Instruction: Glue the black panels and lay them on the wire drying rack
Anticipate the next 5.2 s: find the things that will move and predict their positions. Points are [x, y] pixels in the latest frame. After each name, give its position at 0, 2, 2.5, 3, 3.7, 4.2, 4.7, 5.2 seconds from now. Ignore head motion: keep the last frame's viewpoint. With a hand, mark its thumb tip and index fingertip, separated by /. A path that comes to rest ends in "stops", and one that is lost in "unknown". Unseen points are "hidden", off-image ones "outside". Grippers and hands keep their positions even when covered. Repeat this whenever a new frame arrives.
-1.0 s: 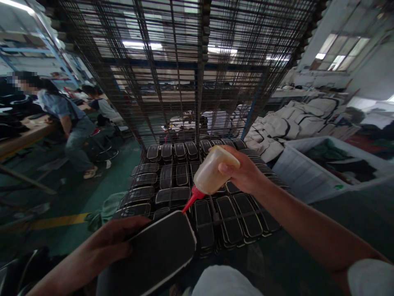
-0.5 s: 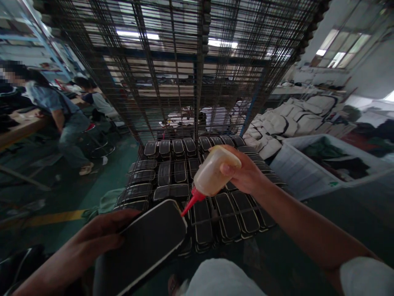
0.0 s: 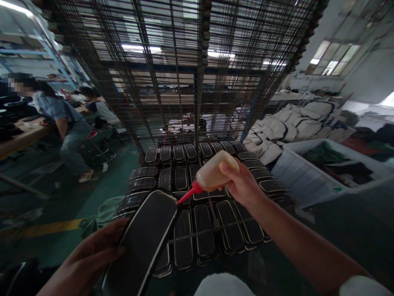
glue bottle with red nozzle: [214, 173] [202, 215] [194, 234] [188, 226] [179, 245] [188, 241] [204, 180] [204, 182]
black panel with white edging: [143, 244] hidden [131, 237] [139, 230] [148, 223] [144, 256] [137, 266] [135, 270]
right hand: [221, 164]/[217, 162] [208, 217]/[211, 190] [200, 237]/[203, 202] [198, 217]/[190, 218] [189, 225]/[175, 225] [185, 221]/[174, 224] [211, 169]/[204, 170] [207, 173]/[204, 166]

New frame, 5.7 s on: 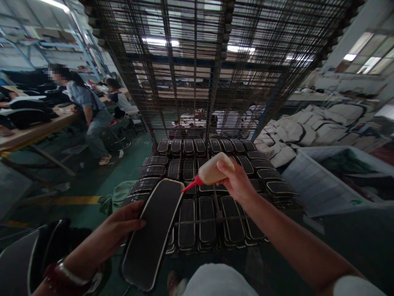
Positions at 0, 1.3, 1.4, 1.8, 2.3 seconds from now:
glue bottle with red nozzle: [214, 169] [205, 207] [206, 206] [198, 211] [191, 187]
black panel with white edging: [153, 233] [156, 212] [155, 211] [154, 208] [172, 221]
left hand: [153, 223]/[156, 208] [152, 205]/[151, 197] [148, 205]/[147, 196] [145, 210]/[142, 204] [163, 218]/[165, 204]
right hand: [218, 162]/[217, 162] [209, 206]/[210, 186] [211, 205]/[211, 185] [206, 195]/[203, 195] [192, 184]/[197, 176]

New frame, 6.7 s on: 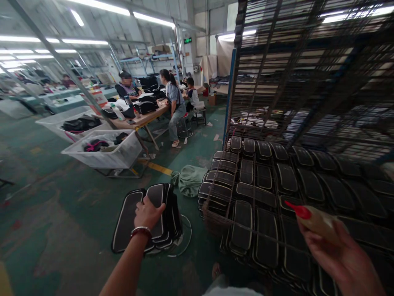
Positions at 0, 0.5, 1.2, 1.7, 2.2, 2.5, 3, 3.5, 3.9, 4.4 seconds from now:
glue bottle with red nozzle: [318, 223] [316, 207] [344, 194] [341, 198] [344, 208] [351, 208] [337, 198] [321, 222] [301, 237] [305, 235]
black panel with white edging: [155, 209] [187, 215] [233, 240] [235, 243] [236, 238] [233, 230] [232, 234] [230, 230] [224, 217] [216, 204]
left hand: [163, 202]/[147, 199] [190, 198]/[186, 191] [239, 219]/[240, 215] [240, 221]/[243, 219] [242, 217]/[240, 209] [240, 207]/[232, 198] [230, 213]/[230, 199] [227, 207]/[231, 196] [221, 197]/[223, 191] [205, 189]/[204, 184]
right hand: [324, 223]/[319, 215] [330, 200]/[322, 198] [373, 194]/[340, 172] [365, 196]/[334, 177] [370, 207]/[340, 181] [377, 205]/[348, 185] [363, 194]/[344, 188] [341, 220]/[324, 204] [320, 241]/[303, 210] [322, 238]/[311, 208]

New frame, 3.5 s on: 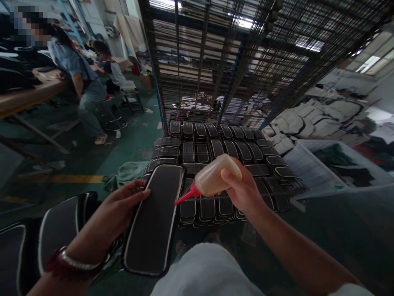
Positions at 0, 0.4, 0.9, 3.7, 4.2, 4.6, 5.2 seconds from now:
glue bottle with red nozzle: [215, 177] [206, 194] [207, 191] [181, 199] [231, 139] [242, 137] [240, 141]
black panel with white edging: [155, 218] [151, 207] [144, 198] [146, 224] [172, 209] [184, 213] [189, 211]
left hand: [151, 197]/[152, 184] [146, 189]/[146, 181] [127, 187]/[123, 181] [142, 221]/[146, 202] [168, 210]/[169, 192] [178, 213]/[181, 195] [186, 207]/[186, 190]
right hand: [221, 170]/[219, 163] [213, 192]/[210, 172] [214, 188]/[213, 169] [180, 185]/[171, 190] [243, 126]/[228, 131] [252, 131]/[237, 122] [250, 130]/[237, 132]

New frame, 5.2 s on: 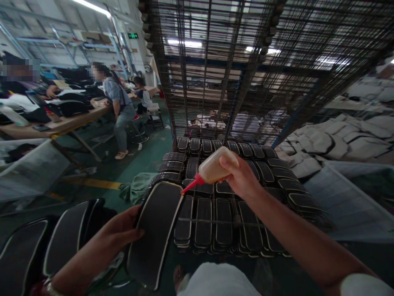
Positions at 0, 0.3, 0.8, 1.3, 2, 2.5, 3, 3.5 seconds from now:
glue bottle with red nozzle: [215, 167] [212, 174] [203, 194] [197, 213] [187, 221] [183, 189] [183, 184] [238, 186]
black panel with white edging: [155, 234] [153, 236] [151, 240] [148, 232] [141, 225] [159, 237] [153, 235] [152, 203]
left hand: [152, 229]/[159, 211] [152, 228]/[158, 210] [152, 228]/[156, 211] [147, 221]/[152, 208] [134, 221]/[130, 214] [150, 227]/[151, 215] [145, 225]/[147, 213] [148, 200]/[146, 194]
right hand: [220, 158]/[218, 157] [215, 165]/[215, 163] [206, 187]/[205, 178] [200, 209]/[199, 192] [194, 204]/[191, 204] [182, 184]/[186, 176] [182, 188]/[187, 168] [241, 183]/[237, 179]

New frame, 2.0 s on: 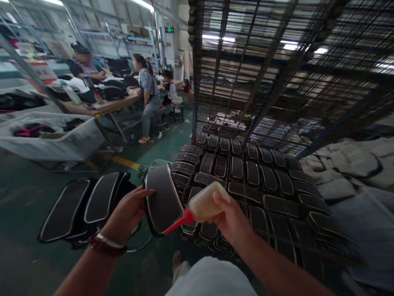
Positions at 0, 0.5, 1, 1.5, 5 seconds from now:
glue bottle with red nozzle: [206, 204] [205, 175] [208, 170] [256, 186] hidden
black panel with white edging: [163, 199] [179, 212] [175, 208] [172, 184] hidden
black panel with white edging: [102, 197] [102, 197] [102, 197] [102, 197] [78, 203]
left hand: [158, 194]/[156, 188] [173, 201]/[174, 192] [169, 198]/[171, 189] [169, 180]/[168, 175] [68, 195]/[72, 188]
right hand: [216, 190]/[210, 191] [207, 170]/[208, 165] [208, 173]/[212, 156] [260, 184]/[256, 180] unknown

